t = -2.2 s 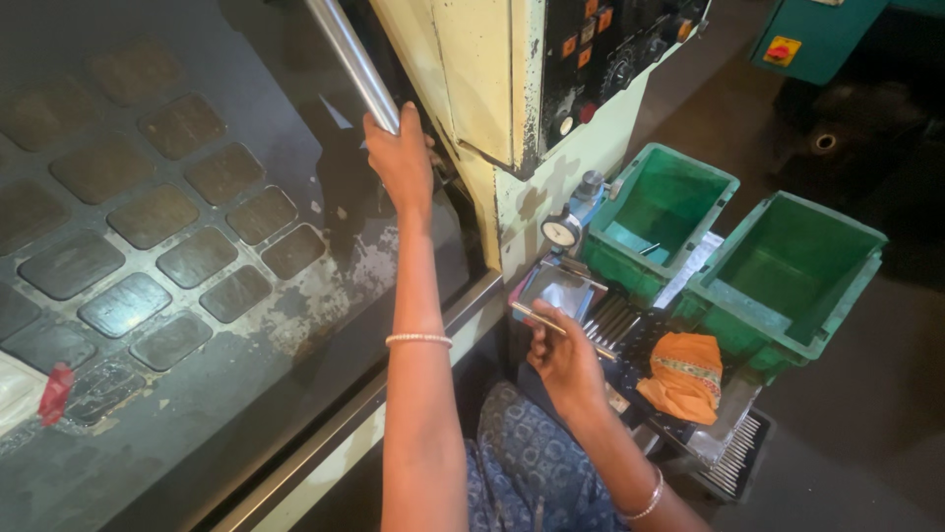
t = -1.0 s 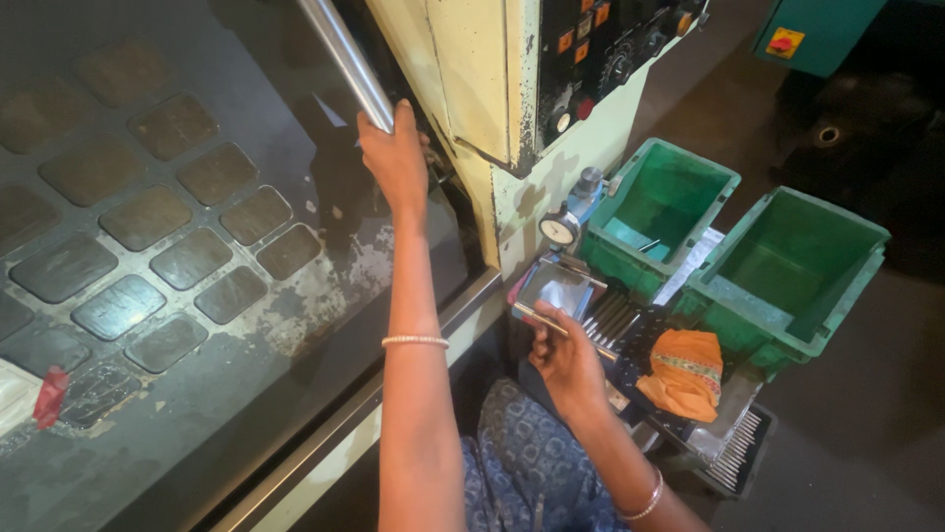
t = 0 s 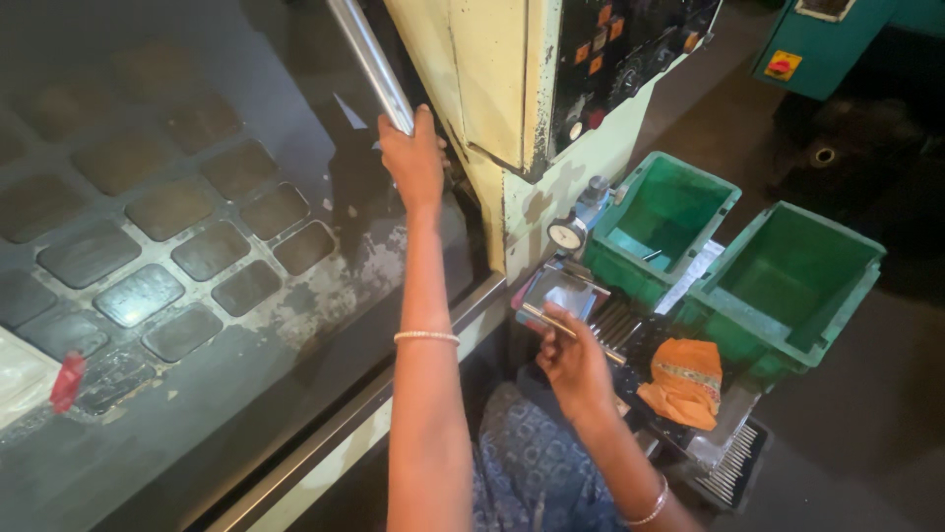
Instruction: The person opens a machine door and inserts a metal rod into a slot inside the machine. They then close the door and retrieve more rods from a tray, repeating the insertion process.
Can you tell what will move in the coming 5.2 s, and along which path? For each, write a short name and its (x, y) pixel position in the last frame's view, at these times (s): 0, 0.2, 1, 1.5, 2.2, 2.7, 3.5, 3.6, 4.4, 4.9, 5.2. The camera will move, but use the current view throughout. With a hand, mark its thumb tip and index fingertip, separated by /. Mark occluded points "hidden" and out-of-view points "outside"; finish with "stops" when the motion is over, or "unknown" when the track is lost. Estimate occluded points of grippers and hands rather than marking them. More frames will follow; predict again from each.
grey sliding machine door: (210, 250) (225, 252) outside outside outside outside outside outside outside outside outside
metal rod: (573, 332) (587, 330) (491, 300) (365, 308) (181, 300) (206, 272) (199, 282) (202, 281) (185, 303) (170, 312) (221, 356)
left hand: (423, 107)/(415, 116) (440, 108)/(427, 115) (180, 207)/(184, 221) outside outside outside outside outside outside outside outside
right hand: (570, 321)/(548, 310) (587, 315)/(564, 305) (485, 281)/(464, 279) (363, 277)/(329, 303) (122, 238)/(134, 263) (187, 193)/(200, 218) (142, 253)/(151, 249) (145, 254)/(154, 249) (118, 276)/(125, 263) (91, 278)/(106, 270) (159, 328)/(171, 324)

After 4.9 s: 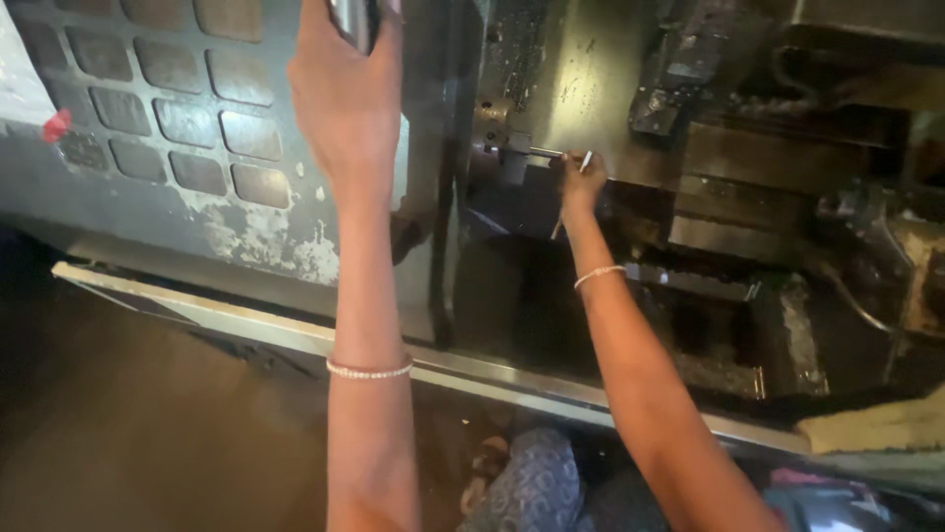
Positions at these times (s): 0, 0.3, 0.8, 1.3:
grey sliding machine door: (185, 124) (190, 127) (209, 152) (406, 183)
metal rod: (571, 195) (564, 255) (718, 337) (943, 458)
left hand: outside (391, 15)/outside (378, 117)/(370, 119) (421, 112)/(412, 116)
right hand: (562, 130)/(573, 133) (557, 200)/(561, 202) (714, 292)/(727, 280) (918, 405)/(929, 413)

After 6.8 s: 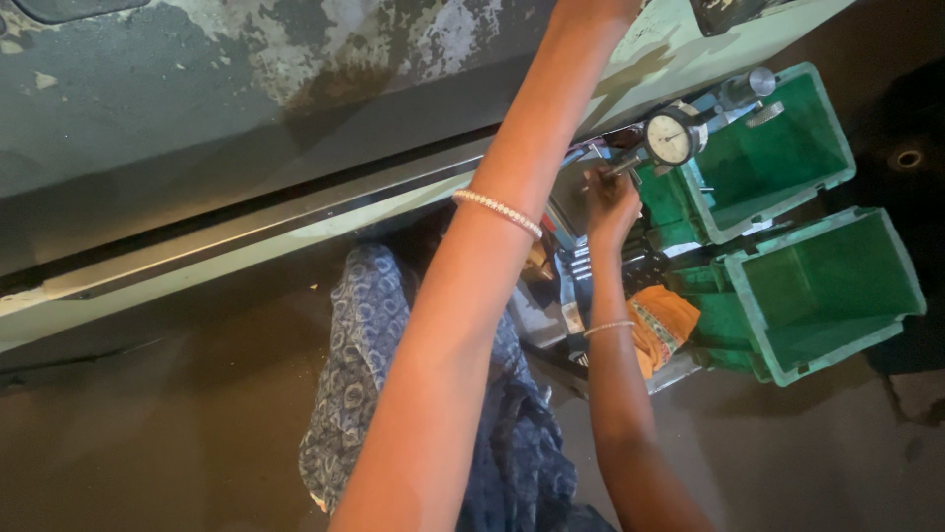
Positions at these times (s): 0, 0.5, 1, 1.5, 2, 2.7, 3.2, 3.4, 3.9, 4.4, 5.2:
metal rod: (620, 167) (632, 175) (609, 185) (474, 267) (510, 206) (501, 231) (502, 251) (501, 263) (504, 241) (548, 220) (515, 217)
slotted metal snap gauge: hidden hidden hidden (460, 230) (484, 216) (496, 233) (493, 237) (493, 245) (436, 215) (409, 210) (463, 224)
right hand: (587, 164)/(597, 164) (623, 165)/(649, 156) (605, 184)/(620, 169) (471, 256)/(473, 241) (530, 221)/(518, 208) (520, 243)/(505, 253) (486, 272)/(487, 263) (482, 278)/(483, 275) (480, 245)/(469, 248) (514, 227)/(509, 226) (530, 234)/(523, 216)

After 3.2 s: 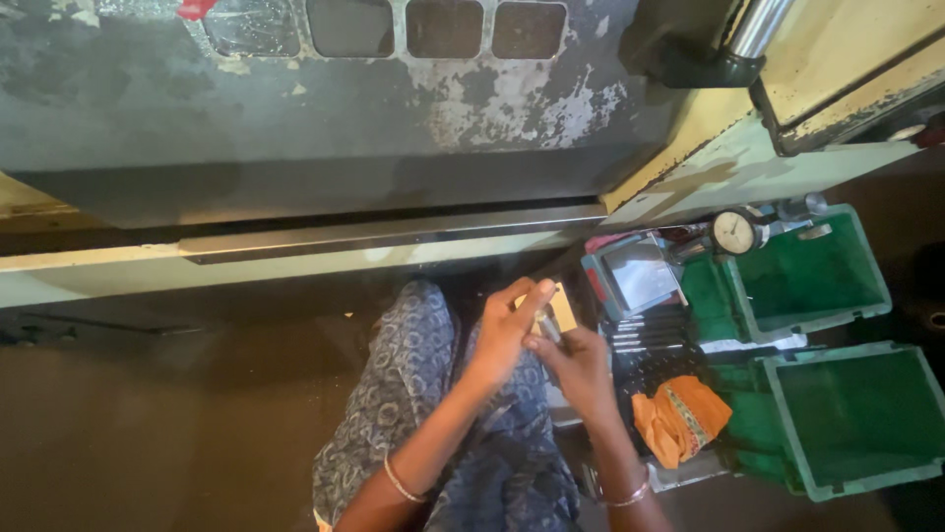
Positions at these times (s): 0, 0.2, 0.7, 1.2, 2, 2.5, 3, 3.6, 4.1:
metal rod: (549, 325) (546, 336) (553, 316) (600, 305) (570, 296) (539, 294) (539, 296) (565, 341) (528, 322)
slotted metal snap gauge: (551, 309) (550, 317) (501, 279) (481, 270) (525, 291) (532, 297) (537, 304) (534, 307) (483, 340)
left hand: (546, 288)/(548, 311) (545, 295)/(543, 320) (473, 261)/(495, 263) (446, 255)/(468, 275) (502, 272)/(525, 295) (511, 280)/(535, 299) (520, 291)/(543, 308) (513, 287)/(523, 303) (463, 291)/(496, 306)
right hand: (531, 342)/(532, 334) (526, 347)/(526, 345) (532, 315)/(519, 316) (569, 304)/(562, 303) (583, 314)/(579, 296) (556, 324)/(567, 304) (560, 324)/(559, 309) (535, 339)/(544, 332) (508, 337)/(511, 320)

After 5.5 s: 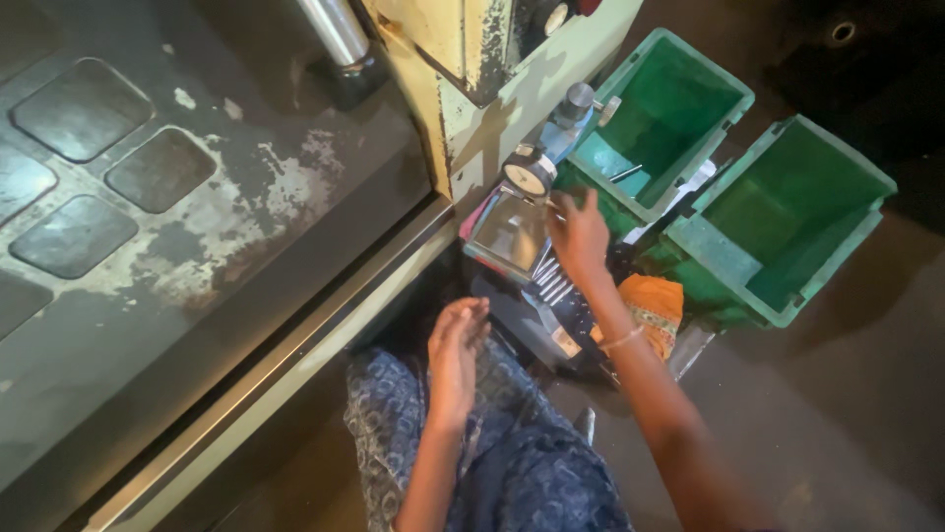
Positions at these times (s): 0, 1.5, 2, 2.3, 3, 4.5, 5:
metal rod: hidden (592, 268) (562, 257) (542, 294) (546, 335) (505, 325) (510, 297)
left hand: (462, 313)/(472, 304) (538, 293)/(537, 284) (517, 285)/(497, 260) (536, 313)/(510, 282) (478, 308)/(474, 275) (465, 343)/(476, 325) (429, 326)/(443, 294)
right hand: (548, 210)/(556, 198) (572, 253)/(596, 238) (592, 256)/(591, 247) (568, 261)/(549, 266) (528, 330)/(504, 314) (509, 289)/(500, 312) (504, 271)/(487, 287)

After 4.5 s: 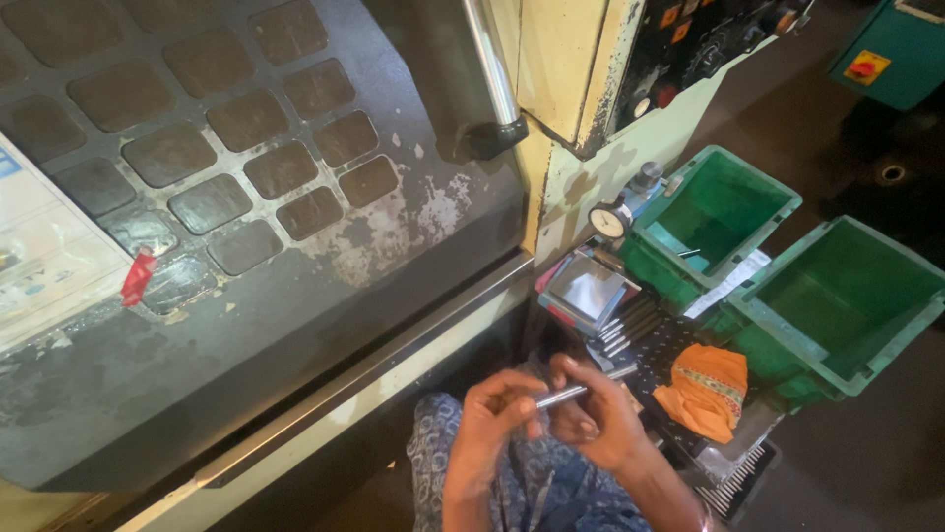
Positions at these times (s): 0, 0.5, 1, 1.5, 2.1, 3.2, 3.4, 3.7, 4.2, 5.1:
metal rod: (569, 393) (577, 365) (493, 237) (380, 176) (381, 182) (388, 185) stops
left hand: (532, 402)/(542, 389) (502, 378)/(515, 354) (332, 197)/(275, 165) (312, 177)/(263, 139) (305, 184)/(258, 149) (309, 188)/(264, 152) stops
right hand: (574, 361)/(564, 382) (571, 343)/(555, 356) (471, 227)/(465, 198) (358, 170)/(349, 134) (365, 179)/(350, 147) stops

